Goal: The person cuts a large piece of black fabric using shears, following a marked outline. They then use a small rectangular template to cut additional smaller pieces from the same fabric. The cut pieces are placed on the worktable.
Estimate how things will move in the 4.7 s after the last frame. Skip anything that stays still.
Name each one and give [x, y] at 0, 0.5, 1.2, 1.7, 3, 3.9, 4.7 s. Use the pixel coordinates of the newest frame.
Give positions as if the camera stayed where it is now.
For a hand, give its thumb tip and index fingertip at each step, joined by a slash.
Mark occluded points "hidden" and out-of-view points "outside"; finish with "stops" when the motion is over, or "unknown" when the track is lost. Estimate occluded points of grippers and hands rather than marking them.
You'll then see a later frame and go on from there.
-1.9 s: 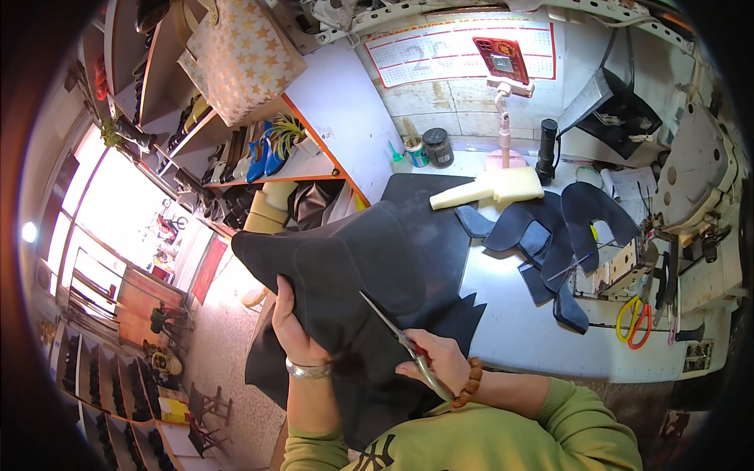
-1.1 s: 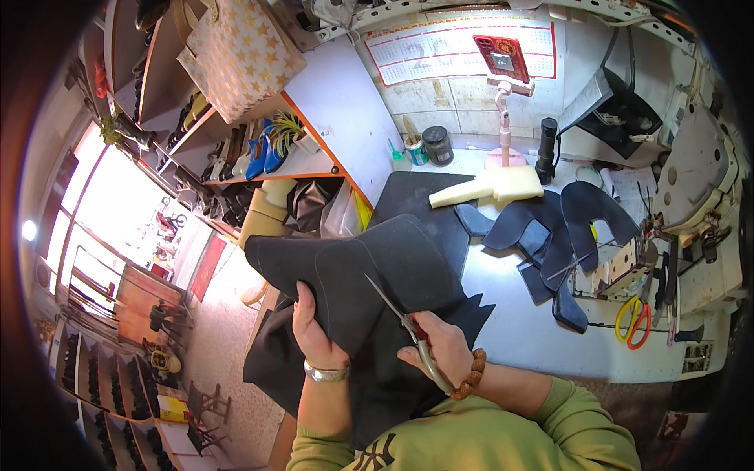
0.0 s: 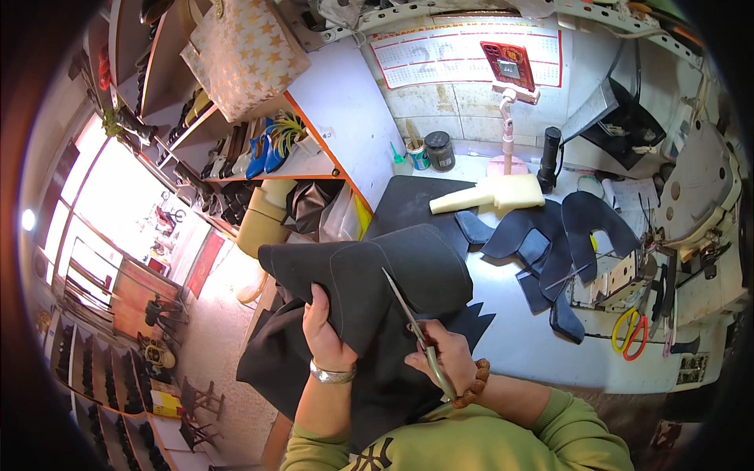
large shears with red and grey handles: [422, 338] [435, 328] [442, 308] [442, 308] [469, 340] [475, 342] [486, 352]
large black fabric sheet: [365, 336] [375, 342] [363, 343] [359, 359] [342, 371] [334, 374] [337, 392]
left hand: [309, 287]/[329, 265] [333, 291]/[351, 268] [350, 276]/[368, 265] [350, 279]/[368, 270] [363, 291]/[370, 307] [374, 289]/[363, 305] [410, 340]/[381, 324]
right hand: [400, 360]/[414, 329] [419, 349]/[421, 324] [434, 329]/[428, 305] [440, 331]/[429, 305] [472, 375]/[458, 344] [469, 383]/[467, 337] [492, 390]/[490, 344]

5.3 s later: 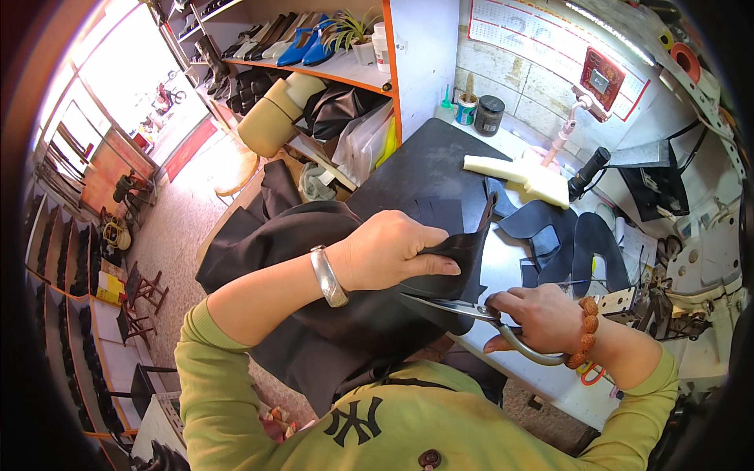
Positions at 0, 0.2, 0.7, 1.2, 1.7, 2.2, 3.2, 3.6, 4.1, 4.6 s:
large shears with red and grey handles: [489, 314] [490, 313] [474, 308] [478, 305] [475, 304] [483, 306] [464, 303] [462, 301] [447, 299] [443, 301]
large black fabric sheet: [342, 320] [342, 321] [338, 319] [340, 301] [339, 298] [337, 297] [330, 300] [324, 303] [323, 315] [325, 315]
left hand: [454, 272]/[413, 253] [455, 268]/[413, 252] [458, 270]/[438, 247] [418, 256]/[413, 248] [418, 252]/[413, 244] [380, 254]/[423, 229] [368, 280]/[410, 212] [367, 286]/[395, 252] [374, 285]/[411, 241] [379, 288]/[402, 224]
right hand: [486, 351]/[496, 311] [489, 350]/[500, 309] [473, 343]/[486, 304] [475, 341]/[486, 300] [470, 338]/[484, 301] [480, 339]/[491, 303] [458, 336]/[472, 300] [457, 331]/[471, 298] [438, 333]/[451, 293] [436, 332]/[451, 300]

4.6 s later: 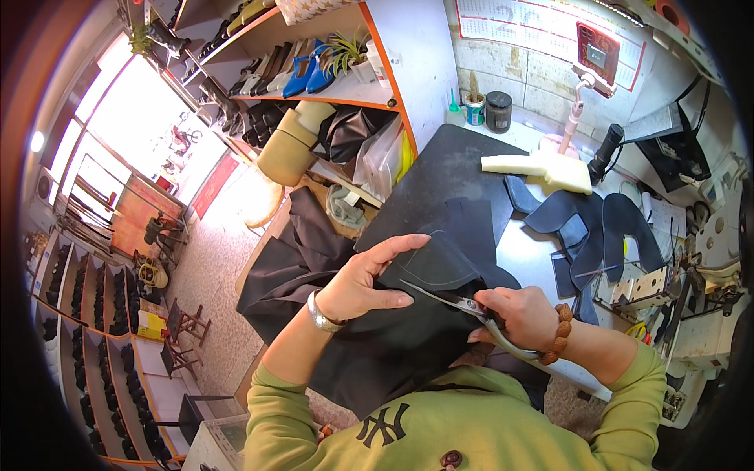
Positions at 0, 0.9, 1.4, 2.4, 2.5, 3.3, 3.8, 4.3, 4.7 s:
large shears with red and grey handles: [474, 309] [463, 328] [447, 336] [530, 291] [516, 294] [517, 351] [513, 315] [534, 288] [534, 242]
large black fabric sheet: [359, 336] [358, 351] [324, 299] [358, 291] stops
U-shaped black fabric piece: hidden hidden hidden [377, 255] [390, 218] [440, 264] [460, 260] [495, 257] [465, 254]
left hand: [409, 305]/[423, 240] [416, 329]/[427, 257] [401, 338]/[412, 269] [354, 237]/[341, 218] [383, 191]/[369, 162] [405, 252]/[399, 238] [446, 258]/[431, 248] [479, 280]/[480, 264] [438, 254]/[451, 240]
right hand: [469, 340]/[481, 307] [454, 350]/[452, 303] [445, 365]/[454, 334] [517, 305]/[534, 283] [509, 307]/[522, 280] [513, 367]/[515, 342] [507, 299]/[495, 306] [521, 299]/[514, 284] [530, 252]/[515, 247]

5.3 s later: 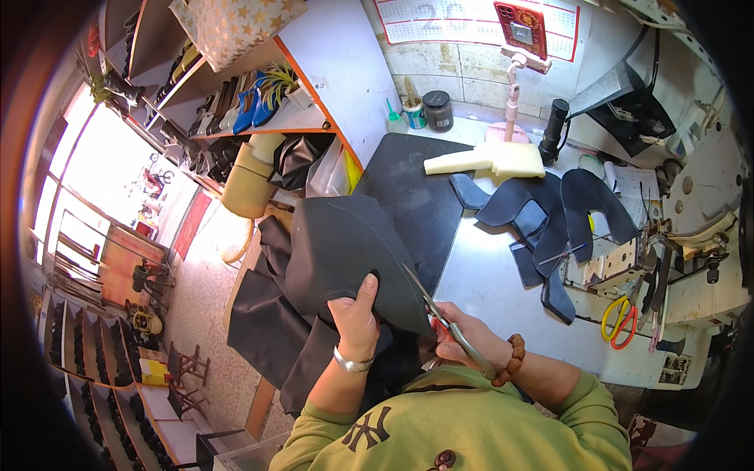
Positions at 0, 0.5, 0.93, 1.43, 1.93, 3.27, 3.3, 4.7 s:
large shears with red and grey handles: [442, 320] [439, 323] [440, 314] [441, 308] [446, 304] [446, 303] [444, 302] [440, 315]
U-shaped black fabric piece: [351, 257] [351, 254] [369, 261] [371, 267] [368, 260] [365, 289] [365, 290] [349, 283]
left hand: [370, 277]/[353, 254] [368, 279]/[343, 257] [398, 291]/[374, 261] [400, 300]/[385, 271] [370, 295]/[366, 266] [345, 320]/[348, 277] [344, 319]/[348, 277] [341, 292]/[327, 257]
right hand: [434, 350]/[424, 314] [430, 348]/[427, 331] [428, 333]/[422, 309] [436, 327]/[424, 311] [432, 330]/[434, 310] [455, 335]/[426, 300] [453, 335]/[428, 299] [428, 347]/[428, 304]

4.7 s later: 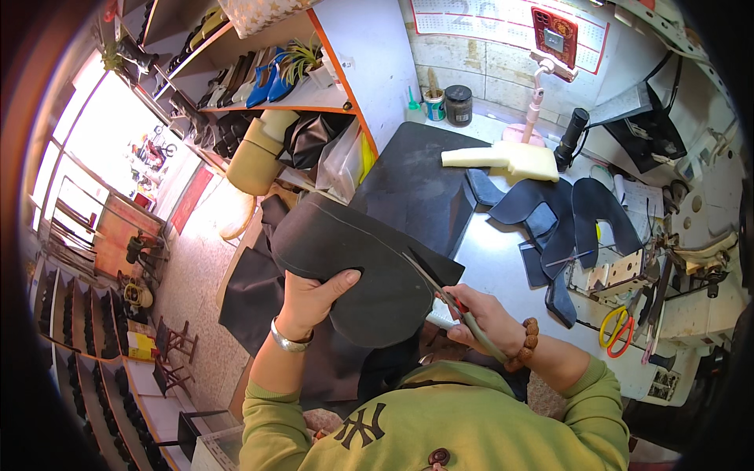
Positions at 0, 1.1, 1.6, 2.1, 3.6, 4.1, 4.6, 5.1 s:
large shears with red and grey handles: [452, 306] [451, 298] [448, 308] [449, 306] [436, 284] [443, 286] [436, 290] [441, 281]
U-shaped black fabric piece: [365, 265] [373, 268] [368, 265] [373, 269] [402, 279] [347, 337] [387, 267] [409, 272]
left hand: [356, 274]/[345, 236] [377, 287]/[376, 246] [368, 271]/[362, 246] [378, 279]/[369, 250] [397, 295]/[376, 252] [314, 258]/[330, 226] [383, 273]/[355, 228] [404, 281]/[374, 231]
right hand: [439, 337]/[440, 294] [440, 329]/[443, 296] [434, 342]/[434, 291] [436, 333]/[442, 305] [426, 307]/[426, 289] [437, 306]/[433, 289] [429, 321]/[421, 276] [433, 313]/[431, 277]

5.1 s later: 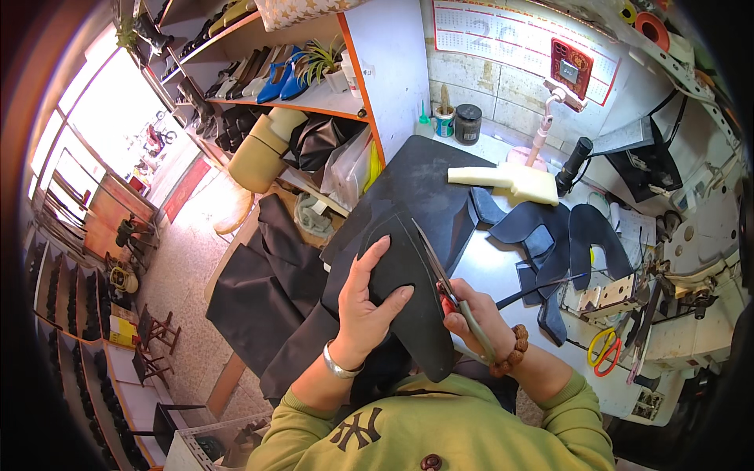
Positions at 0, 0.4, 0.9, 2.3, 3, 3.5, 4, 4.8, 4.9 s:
large shears with red and grey handles: [449, 292] [450, 298] [449, 305] [621, 357] [620, 345] stops
U-shaped black fabric piece: [408, 283] [408, 284] [408, 284] [420, 187] [420, 187] [420, 187] [420, 187] [424, 184] [424, 180]
left hand: [410, 290]/[386, 239] [408, 289]/[384, 238] [411, 295]/[389, 242] outside outside outside outside [401, 226]/[406, 184] [399, 217]/[408, 192]
right hand: [437, 323]/[434, 288] [438, 330]/[436, 297] [438, 328]/[437, 307] [611, 369]/[631, 359] [494, 344]/[502, 327] [455, 350]/[457, 341] [442, 276]/[445, 255] [442, 336]/[445, 314] [435, 371]/[433, 359]

